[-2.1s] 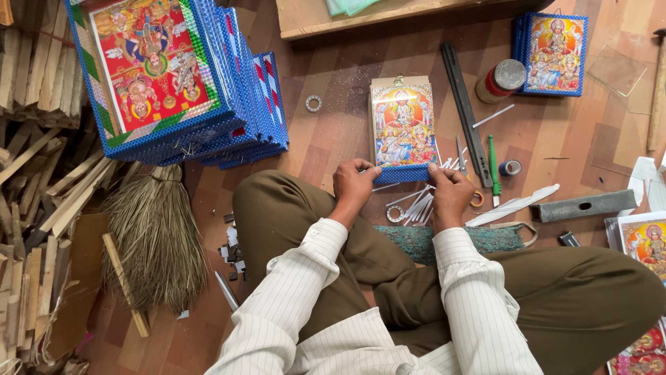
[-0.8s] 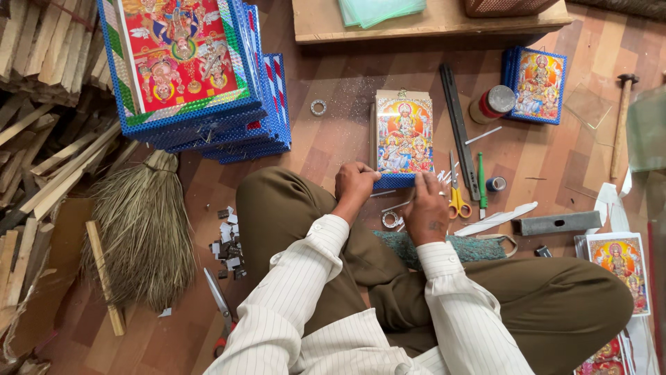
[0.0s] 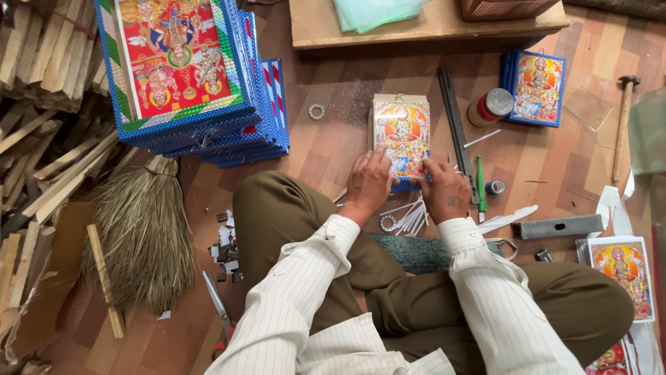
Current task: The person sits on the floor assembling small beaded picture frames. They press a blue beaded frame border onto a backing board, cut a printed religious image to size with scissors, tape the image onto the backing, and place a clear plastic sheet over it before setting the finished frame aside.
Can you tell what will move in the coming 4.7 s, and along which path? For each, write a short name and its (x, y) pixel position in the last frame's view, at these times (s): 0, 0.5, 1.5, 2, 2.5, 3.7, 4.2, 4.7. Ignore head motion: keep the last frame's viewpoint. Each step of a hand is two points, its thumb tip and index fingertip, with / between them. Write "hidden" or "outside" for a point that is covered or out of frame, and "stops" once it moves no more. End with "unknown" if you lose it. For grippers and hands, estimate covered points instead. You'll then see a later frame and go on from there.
printed religious picture: (402, 139) (401, 140) (405, 142) (425, 156) (431, 184) (418, 179) (405, 177) (401, 179)
brown backing board with hanger: (402, 139) (401, 141) (403, 143) (423, 155) (432, 181) (418, 174) (404, 174) (399, 177)
clear glass sheet: (402, 139) (401, 141) (403, 143) (423, 155) (432, 181) (418, 174) (403, 173) (399, 176)
blue patterned tape roll with strip: (404, 184) (406, 183) (408, 182) (441, 203) (454, 222) (441, 215) (434, 201) (430, 208)
left hand: (395, 177)/(389, 165) (397, 183)/(390, 167) (389, 160)/(376, 155) (405, 186)/(399, 174) (389, 172)/(387, 146) (384, 160)/(381, 137) (369, 161)/(369, 148) (369, 164)/(366, 149)
right hand: (411, 179)/(426, 162) (409, 182)/(423, 162) (433, 172)/(442, 151) (429, 196)/(439, 176) (453, 218)/(453, 190) (439, 207)/(440, 181) (454, 188)/(450, 182) (451, 193)/(453, 189)

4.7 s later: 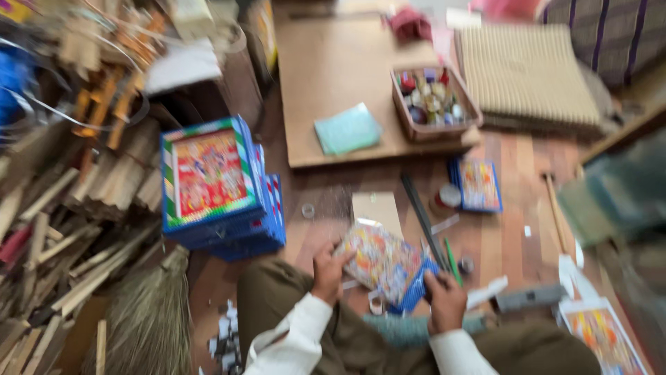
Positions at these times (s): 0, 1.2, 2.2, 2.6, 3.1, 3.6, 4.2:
printed religious picture: (381, 260) (380, 260) (370, 240) (357, 229) outside stops
brown backing board with hanger: (381, 260) (380, 261) (371, 244) (375, 247) (369, 242) (364, 234) (362, 224)
clear glass sheet: (381, 260) (380, 261) (471, 231) (478, 245) (478, 241) (484, 233) (487, 233)
blue patterned tape roll with strip: (414, 289) (412, 298) (489, 284) (484, 284) (490, 286) (495, 280) (495, 282)
left hand: (354, 250)/(350, 238) (352, 251)/(351, 242) (351, 231)/(339, 226) (335, 224)/(330, 226) (385, 308)/(381, 285) (382, 263)/(386, 243) (347, 240)/(344, 238)
right hand: (429, 273)/(430, 270) (423, 283)/(425, 275) (509, 270)/(512, 260) (511, 269)/(515, 262) (517, 270)/(519, 264) stops

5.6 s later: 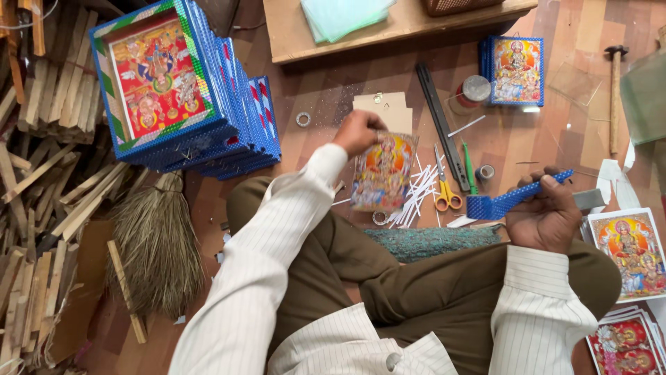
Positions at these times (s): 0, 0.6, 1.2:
printed religious picture: (382, 172) (384, 148) (383, 145)
brown backing board with hanger: (383, 125) (382, 143) (383, 141)
clear glass sheet: (508, 142) (492, 141) (494, 142)
left hand: (386, 137)/(386, 128) (390, 189)/(400, 154) (382, 183)/(394, 157)

